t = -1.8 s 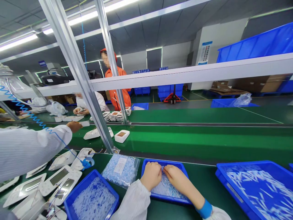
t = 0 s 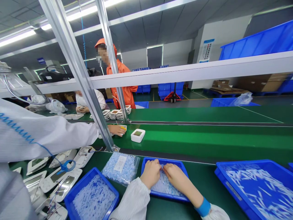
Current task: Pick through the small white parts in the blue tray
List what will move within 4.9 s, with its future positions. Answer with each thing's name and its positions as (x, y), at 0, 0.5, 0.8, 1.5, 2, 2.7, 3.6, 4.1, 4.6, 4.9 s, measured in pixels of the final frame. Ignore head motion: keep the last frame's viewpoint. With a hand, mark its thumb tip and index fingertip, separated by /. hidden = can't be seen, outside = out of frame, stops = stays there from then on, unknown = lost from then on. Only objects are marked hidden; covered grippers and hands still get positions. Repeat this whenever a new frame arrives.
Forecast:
small white and blue plastic part: (162, 166) (162, 166) (162, 166) (162, 166) (162, 165) (162, 165) (161, 162) (161, 163) (163, 161) (164, 161)
left hand: (158, 169)/(161, 171) (157, 170)/(161, 172) (157, 169)/(161, 172) (157, 169)/(161, 171) (159, 168)/(162, 168) (159, 168)/(161, 169) (159, 165)/(163, 166) (159, 166)/(162, 166) (161, 163)/(164, 165) (161, 162)/(165, 163)
right hand: (166, 168)/(165, 173) (166, 168)/(165, 174) (166, 168)/(165, 174) (166, 168)/(164, 172) (167, 168)/(162, 168) (167, 169)/(163, 170) (162, 164)/(160, 167) (163, 165)/(160, 167) (165, 160)/(165, 168) (165, 160)/(168, 168)

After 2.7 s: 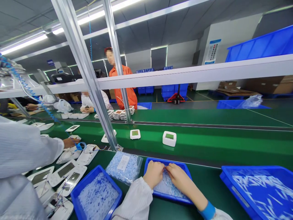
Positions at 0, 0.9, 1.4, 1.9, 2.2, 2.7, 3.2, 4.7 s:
left hand: (162, 169)/(164, 171) (162, 166)/(166, 167) (162, 167)/(165, 168) (164, 164)/(167, 167) (164, 163)/(168, 165) (165, 165)/(168, 169) stops
right hand: (170, 170)/(166, 172) (166, 165)/(163, 168) (166, 166)/(163, 168) (168, 162)/(168, 169) (169, 161)/(171, 170) stops

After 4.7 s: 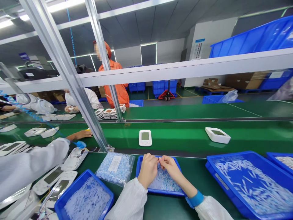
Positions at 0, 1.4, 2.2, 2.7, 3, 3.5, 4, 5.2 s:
left hand: (156, 160)/(159, 166) (154, 161)/(157, 166) (156, 160)/(158, 166) (158, 160)/(159, 165) (157, 159)/(160, 159) (157, 159)/(158, 163) (156, 160)/(158, 165) (156, 162)/(159, 168)

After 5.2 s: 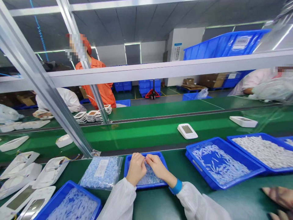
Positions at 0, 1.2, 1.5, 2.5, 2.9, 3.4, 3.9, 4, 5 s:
left hand: (143, 159)/(146, 164) (140, 165)/(145, 163) (128, 184)/(133, 183) (144, 157)/(145, 157) (146, 158)/(147, 159) (145, 159)/(147, 161) (143, 160)/(146, 163) (143, 161)/(146, 164) (142, 158)/(144, 161)
right hand: (146, 156)/(149, 164) (194, 166)/(189, 162) (158, 170)/(154, 170) (148, 157)/(145, 158) (147, 154)/(148, 162) (147, 155)/(150, 162) (147, 156)/(149, 163) stops

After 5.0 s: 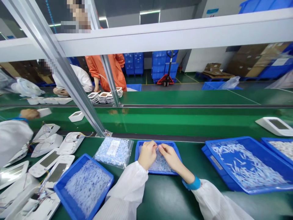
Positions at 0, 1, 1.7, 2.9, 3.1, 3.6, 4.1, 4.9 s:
left hand: (154, 146)/(157, 149) (154, 149)/(158, 151) (155, 151)/(159, 154) (155, 150)/(157, 155) (155, 151)/(158, 156) (160, 148)/(159, 153) (159, 147)/(161, 148) (156, 148)/(159, 153)
right hand: (159, 145)/(161, 153) (164, 151)/(161, 154) (160, 152)/(162, 154) (160, 148)/(161, 155) (160, 149)/(162, 157) (161, 146)/(164, 153) (164, 144)/(163, 150) (161, 150)/(159, 154)

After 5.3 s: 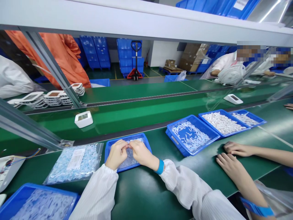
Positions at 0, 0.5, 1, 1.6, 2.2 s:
small white and blue plastic part: (128, 144) (129, 143) (161, 131) hidden hidden
left hand: (125, 146)/(129, 150) (125, 144)/(129, 147) (125, 146)/(129, 142) (118, 153)/(122, 152) (117, 152)/(121, 153)
right hand: (133, 148)/(129, 150) (130, 141)/(131, 148) (164, 136)/(162, 138) (138, 151)/(138, 155) (131, 146)/(129, 147)

